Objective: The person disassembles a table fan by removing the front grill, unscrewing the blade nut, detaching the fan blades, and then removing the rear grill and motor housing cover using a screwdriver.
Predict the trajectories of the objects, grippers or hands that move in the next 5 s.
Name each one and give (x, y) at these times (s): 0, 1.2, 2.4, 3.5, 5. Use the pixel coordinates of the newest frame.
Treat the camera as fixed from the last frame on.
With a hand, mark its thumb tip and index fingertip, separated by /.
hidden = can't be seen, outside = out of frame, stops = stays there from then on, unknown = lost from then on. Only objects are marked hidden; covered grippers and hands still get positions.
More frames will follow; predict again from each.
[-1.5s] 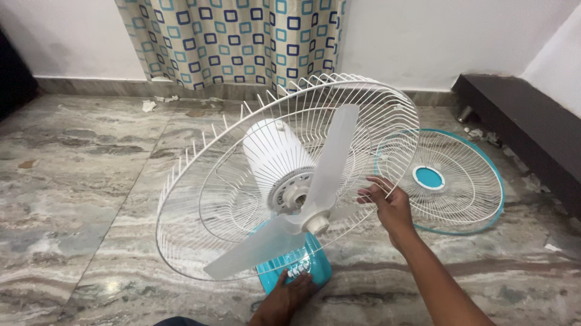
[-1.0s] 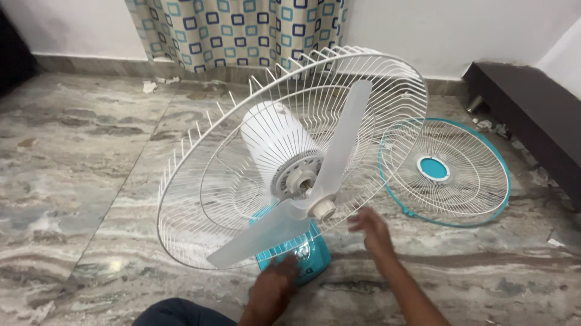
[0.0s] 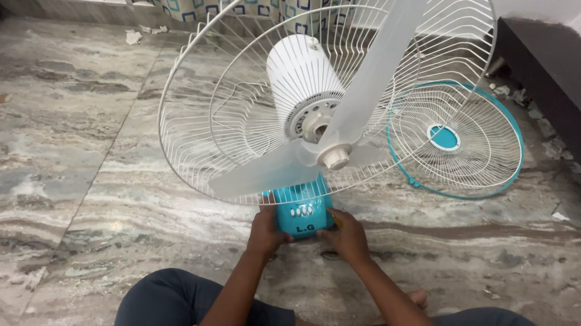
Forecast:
translucent three-blade fan propeller: (329, 152) (322, 141) (314, 151) (322, 144) (326, 148)
white plastic blade nut: (336, 158) (326, 146) (317, 162) (330, 157) (334, 161)
yellow-handled screwdriver: (337, 220) hidden (391, 234) stops
left hand: (293, 242)/(275, 193) (314, 234)/(305, 234) (295, 158)/(289, 132) (304, 164)/(303, 157) (305, 166)/(305, 156)
right hand: (318, 233)/(329, 207) (376, 227)/(375, 206) (323, 146)/(338, 152) (320, 161)/(334, 178) (346, 261)/(347, 239)

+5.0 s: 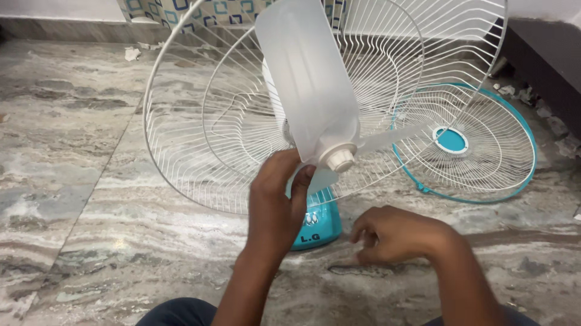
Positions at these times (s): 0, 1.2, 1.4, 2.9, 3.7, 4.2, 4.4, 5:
teal table fan body with white rear grill: (309, 136) (277, 132) (267, 125) (297, 176) (315, 191) (314, 199) stops
translucent three-blade fan propeller: (331, 148) (282, 96) (253, 86) (255, 158) (278, 177) (275, 189) (264, 188) (263, 194)
white plastic blade nut: (340, 159) (293, 103) (258, 87) (253, 150) (276, 170) (273, 180) (263, 178) (267, 185)
left hand: (310, 166)/(310, 155) (142, 150)/(151, 140) (160, 180)/(159, 165) (250, 248)/(229, 244) (196, 257)/(197, 258) (246, 211)/(220, 168) (260, 200)/(237, 160) (267, 225)/(243, 166)
right hand: (356, 264)/(355, 242) (354, 185)/(373, 185) (375, 176)/(397, 170) (393, 174)/(428, 152) (423, 180)/(431, 158) (420, 184)/(438, 165) (431, 163)/(457, 140) (272, 198)/(268, 168)

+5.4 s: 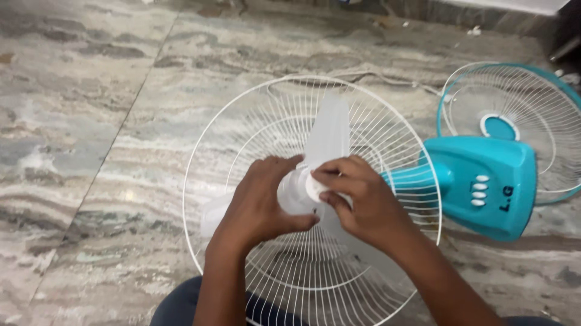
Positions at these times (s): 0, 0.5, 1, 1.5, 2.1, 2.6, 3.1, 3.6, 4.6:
left hand: (311, 222)/(299, 157) (309, 230)/(301, 166) (310, 230)/(302, 165) (310, 231)/(302, 164) stops
right hand: (326, 198)/(315, 177) (323, 203)/(311, 183) (318, 211)/(325, 171) (327, 204)/(316, 188) (331, 206)/(317, 184) (324, 209)/(323, 185) (324, 206)/(324, 184) (324, 202)/(320, 185) (328, 203)/(309, 186)

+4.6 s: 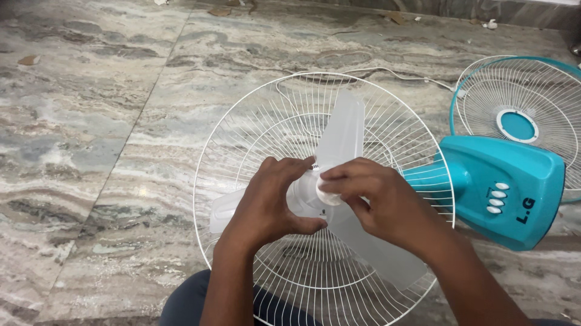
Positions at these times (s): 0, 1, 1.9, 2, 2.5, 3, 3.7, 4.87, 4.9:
white plastic blade nut: (330, 188) (331, 189) (332, 187) (332, 188) (332, 188) (333, 187) (333, 187) (337, 180) (339, 177)
right hand: (339, 202)/(320, 185) (343, 202)/(321, 187) (338, 203)/(326, 182) (345, 200)/(324, 187) (344, 201)/(322, 191) (336, 207)/(324, 175) (347, 192)/(335, 174) (345, 193)/(340, 169) (347, 190)/(342, 167)

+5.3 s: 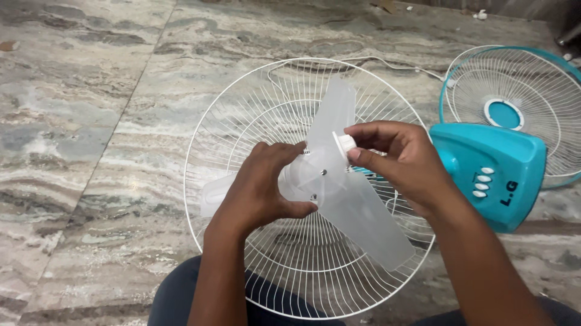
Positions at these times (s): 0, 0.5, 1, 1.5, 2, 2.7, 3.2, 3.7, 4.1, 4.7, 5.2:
translucent three-blade fan propeller: (318, 175) (327, 179) (327, 179) (321, 178) (317, 176) (313, 167) (322, 180) (327, 176) (327, 165) (323, 159) (321, 160)
white plastic blade nut: (345, 145) (342, 175) (328, 188) (246, 168) (154, 172) (160, 184) (151, 204) stops
left hand: (310, 214)/(306, 146) (325, 208)/(320, 157) (336, 204)/(323, 165) (264, 181)/(241, 152) (173, 173)/(146, 175) (172, 188)/(145, 182) (246, 142)/(231, 129) (315, 210)/(303, 191) (307, 206)/(297, 196) (231, 189)/(163, 177) (261, 187)/(266, 188)
right hand: (352, 155)/(346, 136) (348, 178)/(341, 159) (336, 196)/(335, 165) (323, 207)/(325, 182) (321, 209)/(325, 188) (320, 206)/(325, 185) (324, 211)/(329, 193) (335, 235)/(324, 198) (361, 195)/(377, 165) (367, 190)/(366, 171) (366, 191)/(366, 173)

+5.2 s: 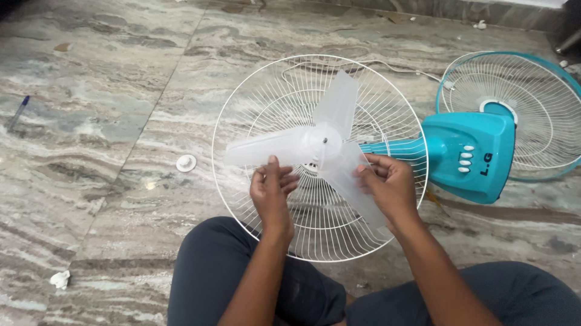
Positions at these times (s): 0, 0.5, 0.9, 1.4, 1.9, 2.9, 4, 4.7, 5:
left hand: (272, 160)/(277, 166) (266, 159)/(293, 145) (265, 162)/(296, 143) (262, 163)/(295, 141) (264, 163)/(290, 141) (319, 169)/(284, 141) (317, 168)/(302, 140) stops
right hand: (360, 170)/(361, 157) (357, 163)/(348, 153) (347, 171)/(345, 151) (347, 172)/(347, 151) (346, 173)/(349, 153) (340, 164)/(350, 145) (341, 167)/(355, 144) stops

